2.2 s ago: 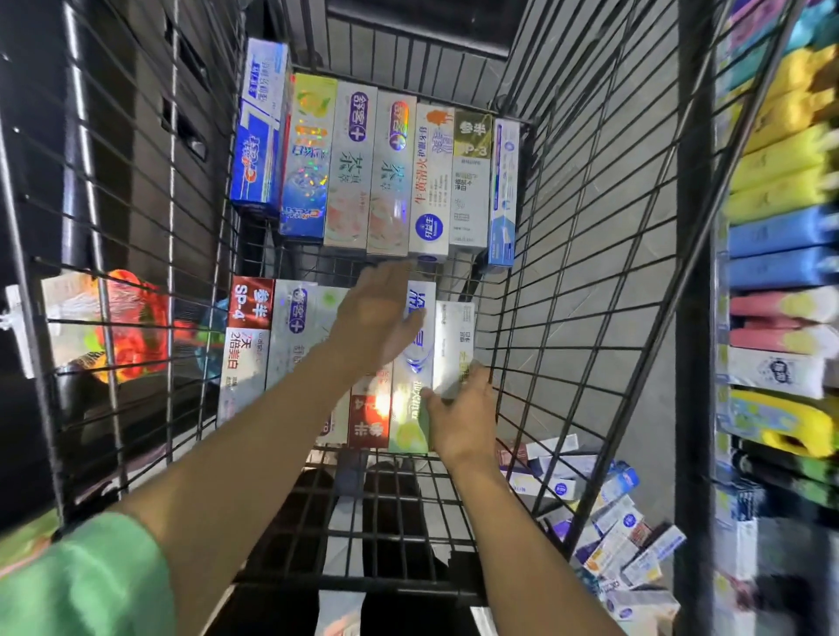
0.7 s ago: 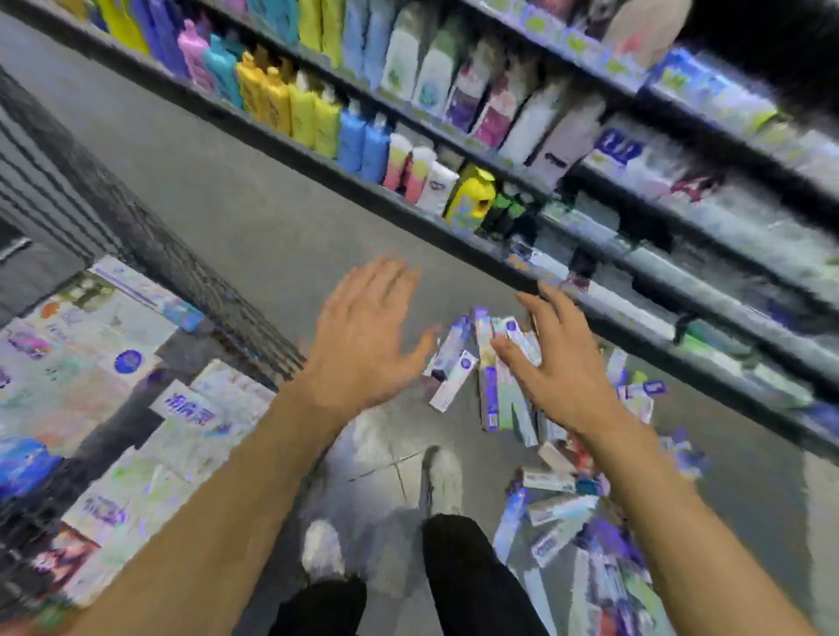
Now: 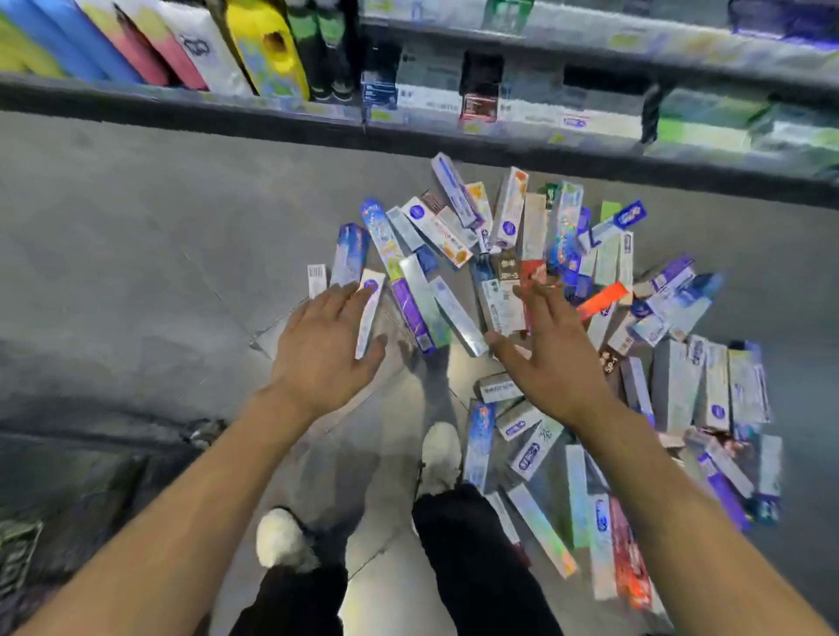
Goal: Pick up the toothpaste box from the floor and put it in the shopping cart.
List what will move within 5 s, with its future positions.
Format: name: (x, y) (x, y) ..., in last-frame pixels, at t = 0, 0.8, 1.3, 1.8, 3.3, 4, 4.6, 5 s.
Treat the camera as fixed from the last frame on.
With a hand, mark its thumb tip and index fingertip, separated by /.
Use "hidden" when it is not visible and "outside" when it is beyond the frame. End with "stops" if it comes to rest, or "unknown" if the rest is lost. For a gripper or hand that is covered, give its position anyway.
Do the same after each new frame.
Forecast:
purple-sided white and pink toothpaste box: (412, 315) (412, 315) (412, 315) (401, 323) hidden outside outside outside
green and white tea toothpaste box: (425, 300) (425, 300) (425, 300) (412, 312) hidden hidden outside outside
left hand: (381, 337)/(362, 298) (362, 320)/(350, 297) (373, 326)/(363, 305) (394, 328)/(386, 312) unknown
right hand: (490, 330)/(519, 288) (397, 319)/(412, 293) (409, 321)/(429, 300) (407, 324)/(420, 315) outside unknown

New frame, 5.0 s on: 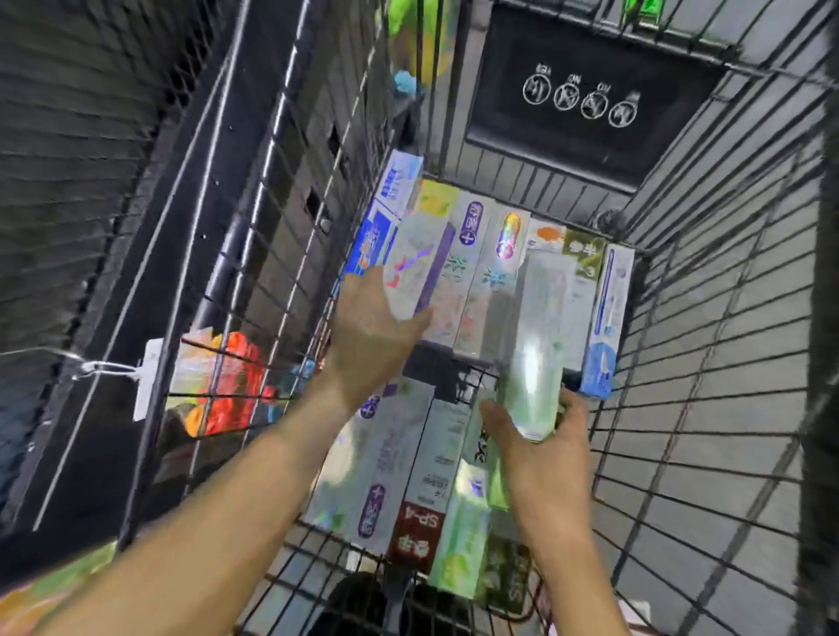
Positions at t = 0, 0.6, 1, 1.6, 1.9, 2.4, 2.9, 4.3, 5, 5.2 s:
purple-sided white and pink toothpaste box: (414, 266) (428, 216) stops
green and white tea toothpaste box: (535, 361) (508, 327) (487, 287) (452, 257) (458, 238) stops
left hand: (430, 312)/(390, 296) (447, 238)/(405, 203) (417, 279)/(393, 249) (405, 274)/(390, 250) (454, 244)/(447, 182) outside outside outside/(611, 611) outside outside
right hand: (485, 403)/(531, 383) (473, 371)/(530, 339) (472, 327)/(511, 293) (439, 297)/(471, 254) (520, 278)/(546, 231) outside outside outside outside outside

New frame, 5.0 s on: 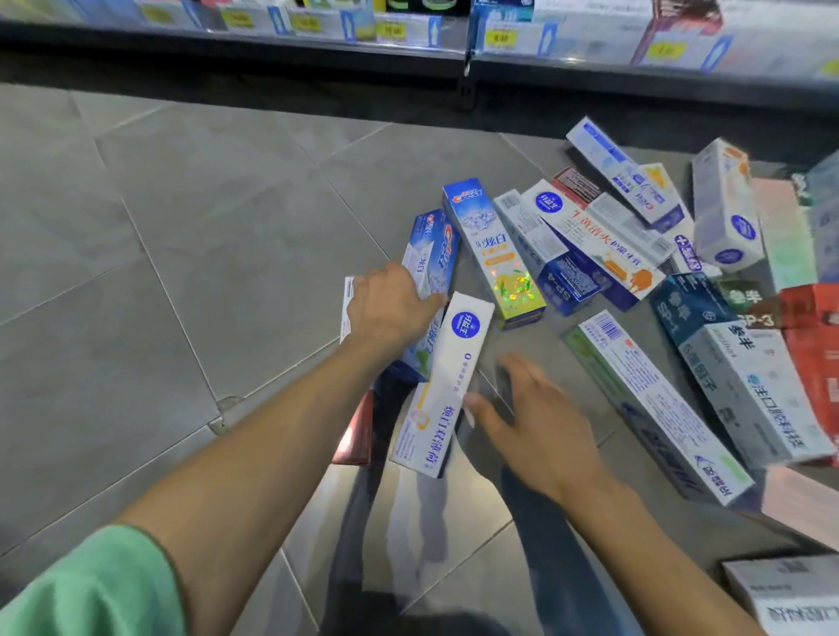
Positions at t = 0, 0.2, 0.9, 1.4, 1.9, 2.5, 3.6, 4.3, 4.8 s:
blue Crest toothpaste box with mint leaves: (427, 282) (421, 291) (314, 369) (336, 343) hidden hidden hidden hidden hidden
left hand: (447, 287)/(399, 282) (432, 283)/(401, 292) (313, 361)/(304, 365) (331, 340)/(325, 341) unknown
right hand: (469, 393)/(496, 369) (475, 393)/(501, 357) (416, 378)/(477, 349) (469, 350)/(418, 358) unknown

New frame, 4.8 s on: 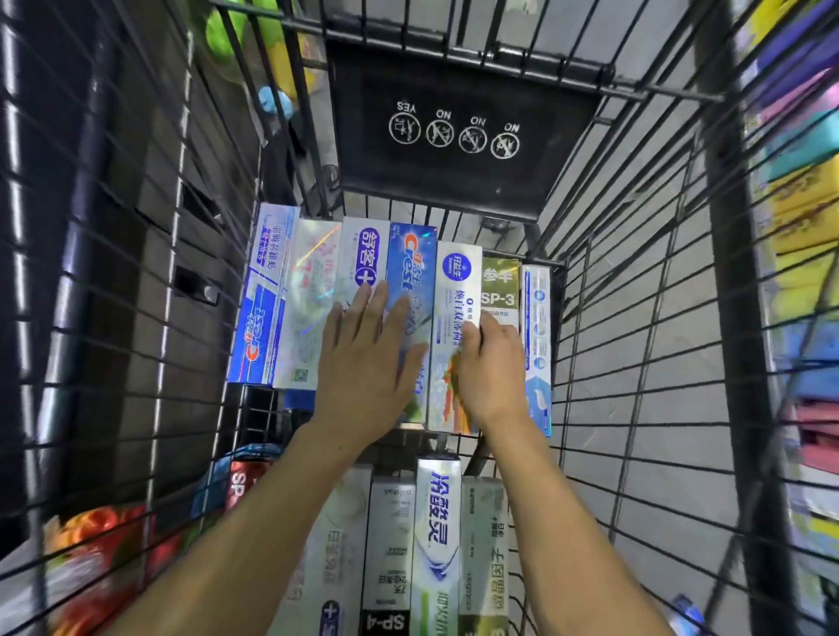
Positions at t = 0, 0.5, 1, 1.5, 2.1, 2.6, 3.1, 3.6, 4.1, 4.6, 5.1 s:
white and dark red SP-1 toothpaste box: (601, 625) (601, 625) (601, 625) (601, 625) (601, 625) (576, 583) (603, 600) outside hidden hidden hidden
left hand: (416, 343)/(397, 302) (491, 516)/(441, 369) unknown
right hand: (469, 325)/(462, 328) (590, 494)/(628, 417) unknown

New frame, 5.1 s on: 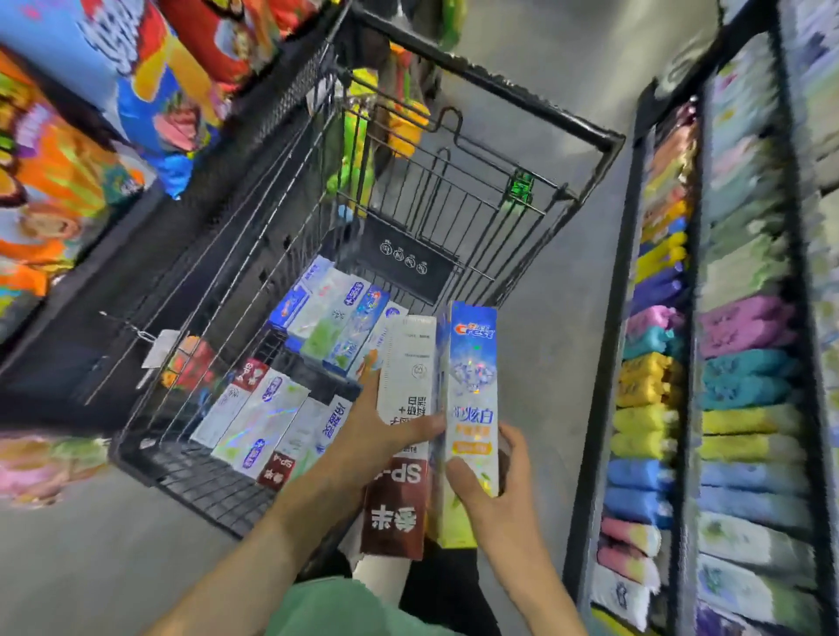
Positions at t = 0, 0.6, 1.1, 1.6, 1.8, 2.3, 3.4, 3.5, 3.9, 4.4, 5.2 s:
white and dark red SP-1 toothpaste box: (401, 435) (405, 348) (358, 369) (352, 376) (356, 381) (335, 385) (426, 349) (428, 348) (424, 350) (421, 356) (425, 360)
blue and yellow Crest toothpaste box: (469, 420) (446, 300) (395, 270) (380, 308) (391, 334) (397, 366) (403, 348) stops
left hand: (451, 428)/(423, 375) (442, 322)/(380, 308) (390, 324)/(321, 330) (371, 350)/(324, 366) (371, 364)/(337, 366) (358, 371)/(312, 367) (425, 361)/(409, 330) (428, 359)/(413, 329) (432, 357)/(408, 342) (418, 386)/(403, 386) (408, 388)/(377, 385)
right hand: (446, 468)/(477, 427) (445, 353)/(455, 303) (415, 308)/(404, 267) (432, 306)/(401, 294) (432, 325)/(396, 315) (424, 345)/(391, 342) (377, 292)/(368, 284) (380, 290)/(370, 279) (383, 293)/(369, 283) (387, 300)/(372, 290) (389, 304)/(373, 294)

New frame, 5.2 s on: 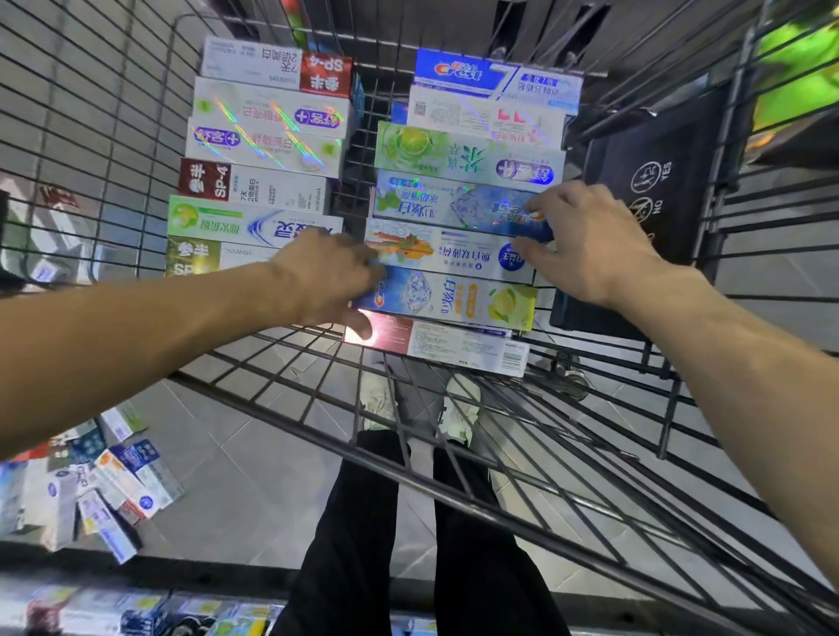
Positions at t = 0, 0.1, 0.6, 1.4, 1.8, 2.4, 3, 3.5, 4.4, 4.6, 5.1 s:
silver-white and navy SP-4 toothpaste box: hidden hidden hidden (135, 487) (135, 487) (135, 487) (156, 481) (112, 482) (75, 501) outside outside
white and royal blue Crest toothpaste box: hidden hidden hidden hidden (103, 521) (103, 521) (103, 521) (103, 521) (68, 547) (6, 580) outside
left hand: (375, 331)/(370, 277) (395, 317)/(399, 258) outside outside outside (110, 523)/(103, 534) (143, 530)/(135, 539) (123, 523)/(110, 534) (67, 538)/(73, 555) outside outside
right hand: (516, 237)/(529, 200) (511, 234)/(523, 194) (173, 21)/outside outside outside (124, 479)/(113, 468) (169, 465)/(148, 467) (125, 481)/(125, 473) (86, 502)/(88, 494) outside/(7, 529) outside

